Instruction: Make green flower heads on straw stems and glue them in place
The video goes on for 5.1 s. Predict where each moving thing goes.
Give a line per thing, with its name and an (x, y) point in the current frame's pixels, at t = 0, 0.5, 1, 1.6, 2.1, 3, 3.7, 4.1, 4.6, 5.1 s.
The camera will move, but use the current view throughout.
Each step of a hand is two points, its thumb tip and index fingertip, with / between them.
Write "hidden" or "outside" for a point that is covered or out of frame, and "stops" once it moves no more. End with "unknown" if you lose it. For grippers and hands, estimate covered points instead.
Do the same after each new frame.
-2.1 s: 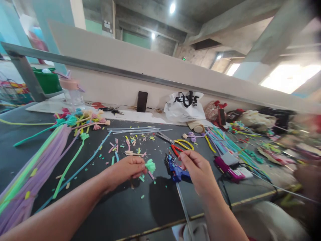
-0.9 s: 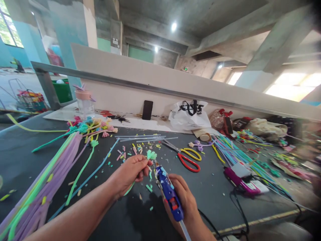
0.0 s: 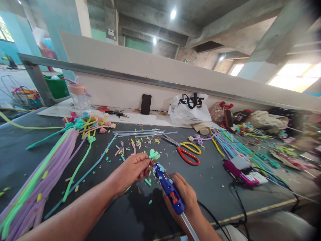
green pipe-cleaner flower with stem: (154, 156) (154, 156) (153, 156) (158, 168) (162, 181) (161, 185) stops
blue hot glue gun: (169, 188) (170, 187) (179, 187) (178, 178) (174, 173) stops
left hand: (155, 160)/(151, 168) (156, 160)/(151, 169) (152, 159)/(152, 168) (160, 176)/(151, 180) (163, 190)/(154, 193) (161, 195)/(152, 199) (161, 190)/(157, 200) stops
right hand: (166, 190)/(165, 185) (167, 188)/(168, 187) (172, 186)/(172, 184) (186, 187)/(181, 173) (174, 181)/(172, 181) (168, 184)/(168, 188) stops

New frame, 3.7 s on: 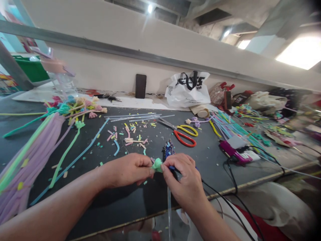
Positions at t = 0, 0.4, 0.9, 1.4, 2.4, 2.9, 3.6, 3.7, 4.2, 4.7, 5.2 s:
green pipe-cleaner flower with stem: (157, 165) (157, 165) (157, 165) (157, 165) (156, 162) (153, 149) (158, 145) (158, 145) (158, 148) (164, 162) (162, 150)
left hand: (156, 171)/(152, 180) (154, 171)/(152, 180) (154, 171)/(152, 179) (155, 170)/(151, 180) (151, 168)/(148, 175) (154, 157)/(152, 164) (159, 152)/(157, 161) (158, 153)/(157, 161) (160, 156)/(155, 165) (161, 163)/(159, 172) (157, 152)/(155, 154)
right hand: (165, 166)/(165, 170) (165, 165)/(165, 170) (165, 165)/(164, 170) (165, 166)/(164, 170) (166, 166)/(164, 168) (178, 163)/(173, 159) (172, 169)/(170, 177) (170, 167)/(166, 167) (171, 168)/(167, 168) (177, 166)/(173, 166) (177, 166)/(173, 165)

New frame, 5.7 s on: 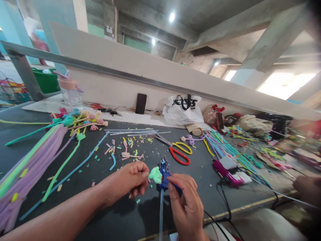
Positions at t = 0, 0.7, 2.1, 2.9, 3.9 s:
green pipe-cleaner flower with stem: (155, 175) (157, 187) (156, 185) (162, 180) (139, 129)
left hand: (153, 172)/(147, 180) (153, 182)/(149, 186) (148, 183)/(152, 186) (146, 171)/(141, 177) (138, 138)/(139, 147)
right hand: (172, 185)/(169, 182) (165, 190)/(163, 193) (162, 188)/(161, 193) (168, 183)/(167, 186) (147, 138)/(144, 139)

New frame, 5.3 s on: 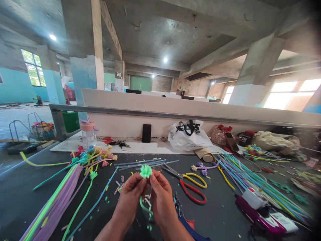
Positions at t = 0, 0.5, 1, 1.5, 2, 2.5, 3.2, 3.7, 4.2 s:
green pipe-cleaner flower with stem: (145, 173) (143, 169) (147, 173) (144, 175) (144, 176) (147, 174) (143, 176) (149, 172) (156, 171)
left hand: (147, 181)/(146, 178) (146, 179)/(143, 188) (144, 179)/(144, 179) (145, 180)/(144, 183) (144, 180)/(141, 182) (147, 183)/(145, 180) (148, 181)/(147, 180) (146, 185)/(145, 179) (142, 181)/(141, 179)
right hand: (152, 176)/(150, 175) (148, 178)/(147, 178) (146, 180)/(148, 182) (145, 183)/(144, 185) (145, 183)/(143, 187) (148, 182)/(147, 184) (149, 185)/(145, 188) (150, 180)/(148, 182) (154, 177)/(151, 184)

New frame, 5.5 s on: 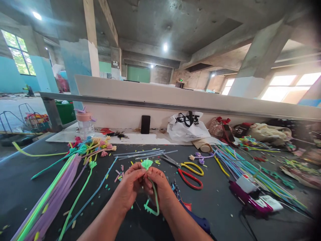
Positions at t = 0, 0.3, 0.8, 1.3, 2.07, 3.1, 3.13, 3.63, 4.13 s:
green pipe-cleaner flower with stem: (147, 165) (158, 157) (164, 170) (140, 169) (130, 174) (105, 161) (106, 160) (153, 194) (162, 204)
left hand: (148, 171)/(146, 171) (149, 171)/(151, 167) (175, 189)/(170, 173) (146, 192)/(142, 193) (138, 213)/(138, 214) (101, 170)/(101, 169) (102, 168)/(102, 168) outside outside
right hand: (149, 170)/(149, 180) (158, 163)/(157, 171) (174, 183)/(176, 190) (154, 216)/(154, 232) (134, 235)/outside (154, 224)/(154, 232) (156, 221)/(155, 229) (168, 225)/(161, 217) (177, 235)/(171, 228)

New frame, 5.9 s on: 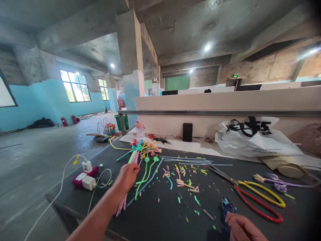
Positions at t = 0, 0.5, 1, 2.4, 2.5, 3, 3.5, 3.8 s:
blue hot glue gun: (229, 216) (229, 216) (229, 216) (229, 216) (229, 216) (229, 216) (246, 235) outside
long light green pipe cleaner: hidden hidden hidden (161, 196) (167, 173) (188, 177) (181, 170) (182, 173)
left hand: (138, 167)/(139, 168) (116, 190)/(118, 193) (112, 200)/(122, 197) (131, 196)/(135, 192) (161, 208)/(165, 200) (192, 174)/(190, 179) (190, 176)/(188, 181) (194, 182)/(190, 184)

